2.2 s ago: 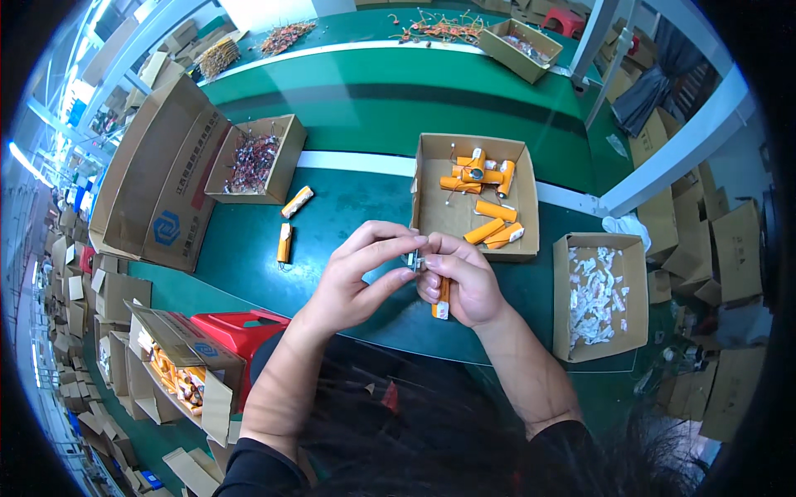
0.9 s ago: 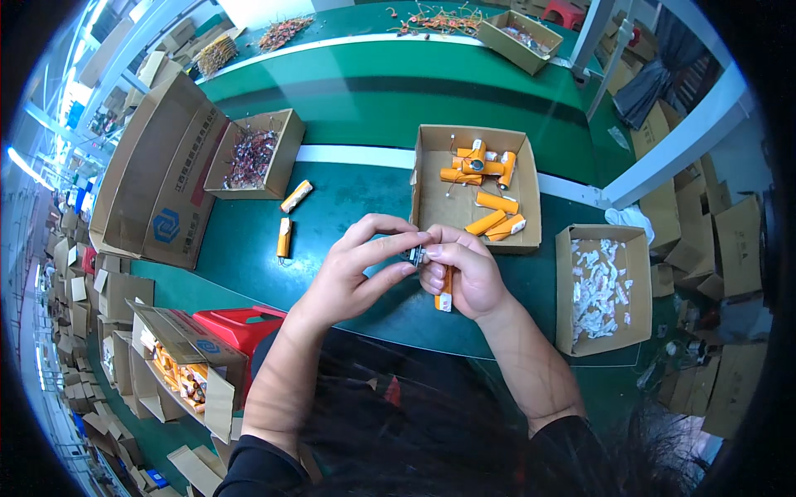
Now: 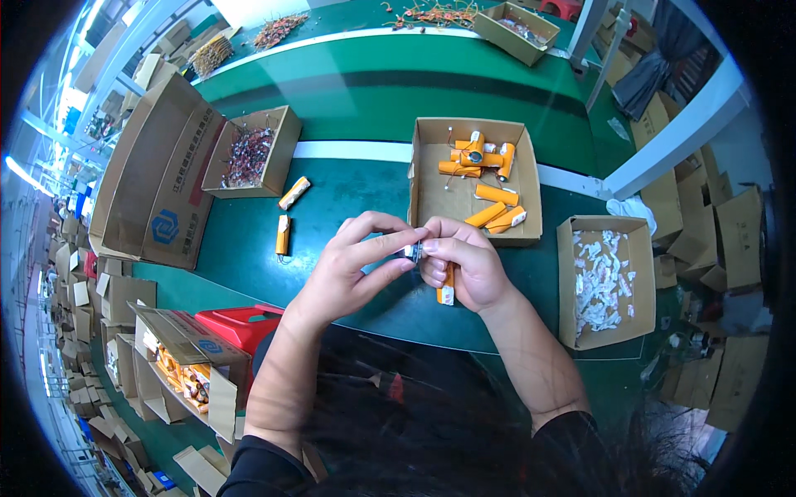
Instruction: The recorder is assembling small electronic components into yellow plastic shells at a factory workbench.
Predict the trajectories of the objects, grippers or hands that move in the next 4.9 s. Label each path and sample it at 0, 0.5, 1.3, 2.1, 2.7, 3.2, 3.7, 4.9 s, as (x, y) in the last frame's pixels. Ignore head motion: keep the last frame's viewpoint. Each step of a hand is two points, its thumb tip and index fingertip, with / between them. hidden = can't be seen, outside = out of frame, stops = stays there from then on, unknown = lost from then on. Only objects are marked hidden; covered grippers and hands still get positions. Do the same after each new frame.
metal nail clipper: (408, 252) (393, 243) (394, 241) (396, 240) (398, 239) (372, 209) (438, 283) (391, 314)
left hand: (407, 264)/(423, 236) (402, 257)/(410, 228) (401, 254)/(407, 229) unknown
right hand: (428, 240)/(423, 245) (424, 233)/(418, 234) (425, 239)/(420, 242) (428, 235)/(424, 239) (425, 238)/(421, 242) (431, 236)/(429, 236) (440, 230)/(433, 228) (308, 272)/(306, 270)

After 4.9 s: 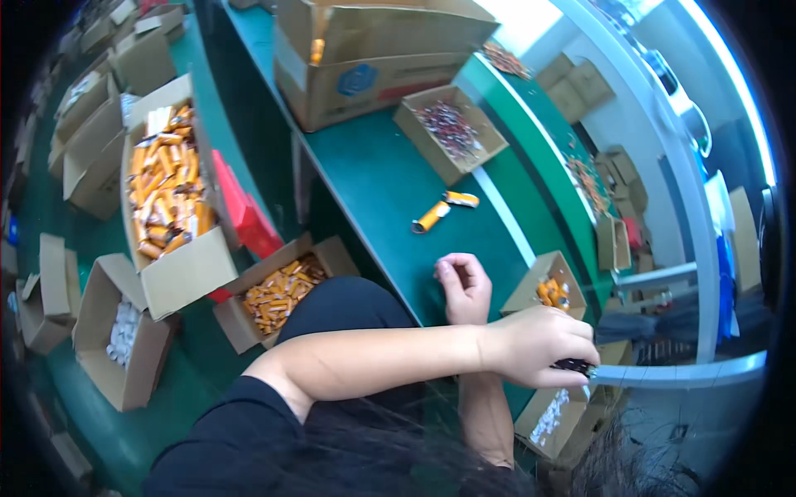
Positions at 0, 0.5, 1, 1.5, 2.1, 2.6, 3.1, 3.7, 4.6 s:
metal nail clipper: (575, 367) (566, 350) (556, 331) (551, 312) (548, 278) (551, 263) (539, 237) (525, 321) (517, 330)
orange cylindrical battery with wires: (432, 217) (423, 227) (447, 221) (455, 261) (418, 340) (456, 341) (497, 340) (520, 342) (510, 363)
left hand: (580, 377)/(590, 360) (573, 358)/(582, 347) (563, 339)/(574, 327) (561, 331)/(568, 319) (555, 287)/(555, 290) (555, 265)/(555, 276) (544, 253)/(540, 261) (531, 346)/(532, 332) (522, 354)/(528, 346)
right hand: (444, 269)/(442, 265) (428, 237)/(424, 217) (438, 235)/(444, 233) (487, 250)/(489, 247) (432, 323)/(434, 299) (416, 350)/(417, 330) (492, 346)/(502, 322) (521, 349)/(534, 338) (518, 352)/(518, 344)

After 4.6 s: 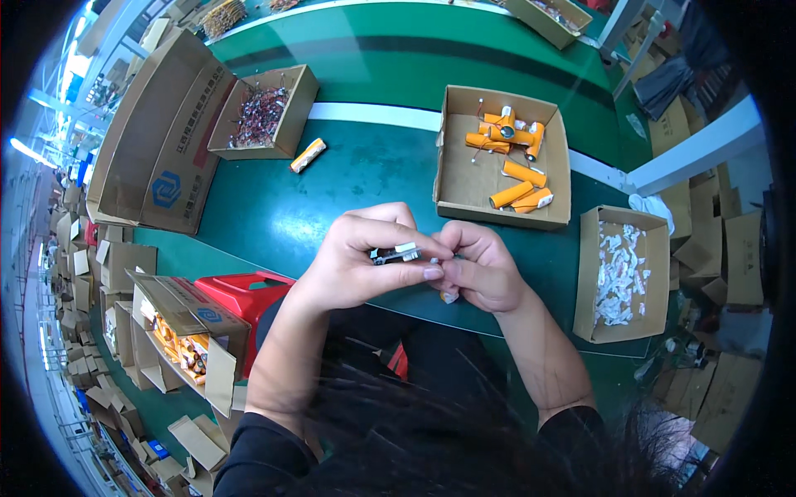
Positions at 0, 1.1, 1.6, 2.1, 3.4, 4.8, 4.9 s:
metal nail clipper: (394, 255) (424, 240) (434, 239) (435, 241) (424, 245) (416, 222) (419, 224)
orange cylindrical battery with wires: (450, 283) (462, 264) (464, 263) hidden (466, 273) (468, 243) (472, 240)
left hand: (434, 275)/(439, 256) (434, 262)/(448, 221) (433, 261)/(447, 225) (433, 262)/(448, 230) (428, 265)/(444, 232) (417, 246)/(426, 215) (416, 244)/(425, 215)
right hand: (442, 268)/(432, 259) (454, 245)/(458, 245) (453, 241)/(458, 242) unknown

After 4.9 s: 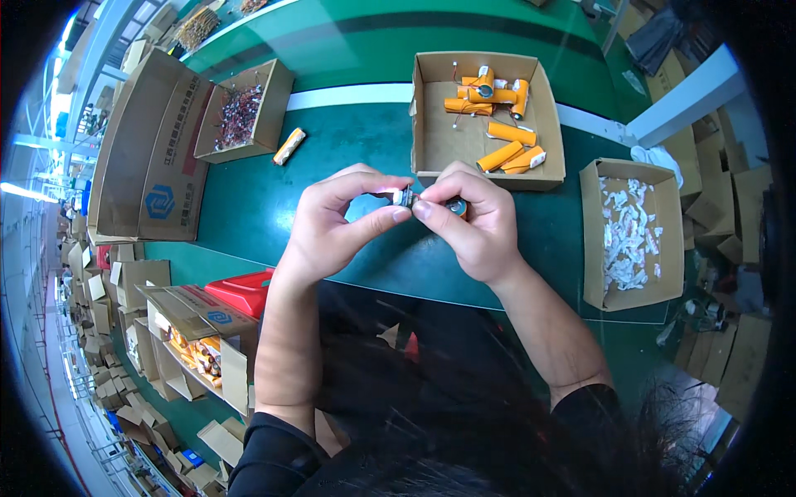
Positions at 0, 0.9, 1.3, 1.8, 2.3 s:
metal nail clipper: (398, 198) (363, 202) stops
orange cylindrical battery with wires: (456, 207) (434, 226) (396, 251) (270, 394) hidden
left hand: (398, 219)/(403, 187) (392, 198)/(395, 168) (392, 257)/(380, 209) (266, 399)/(262, 384) (322, 347)/(324, 341)
right hand: (422, 211)/(424, 209) (434, 195)/(426, 188) (400, 236)/(382, 205) (389, 212)/(380, 168) (408, 202)/(403, 171)

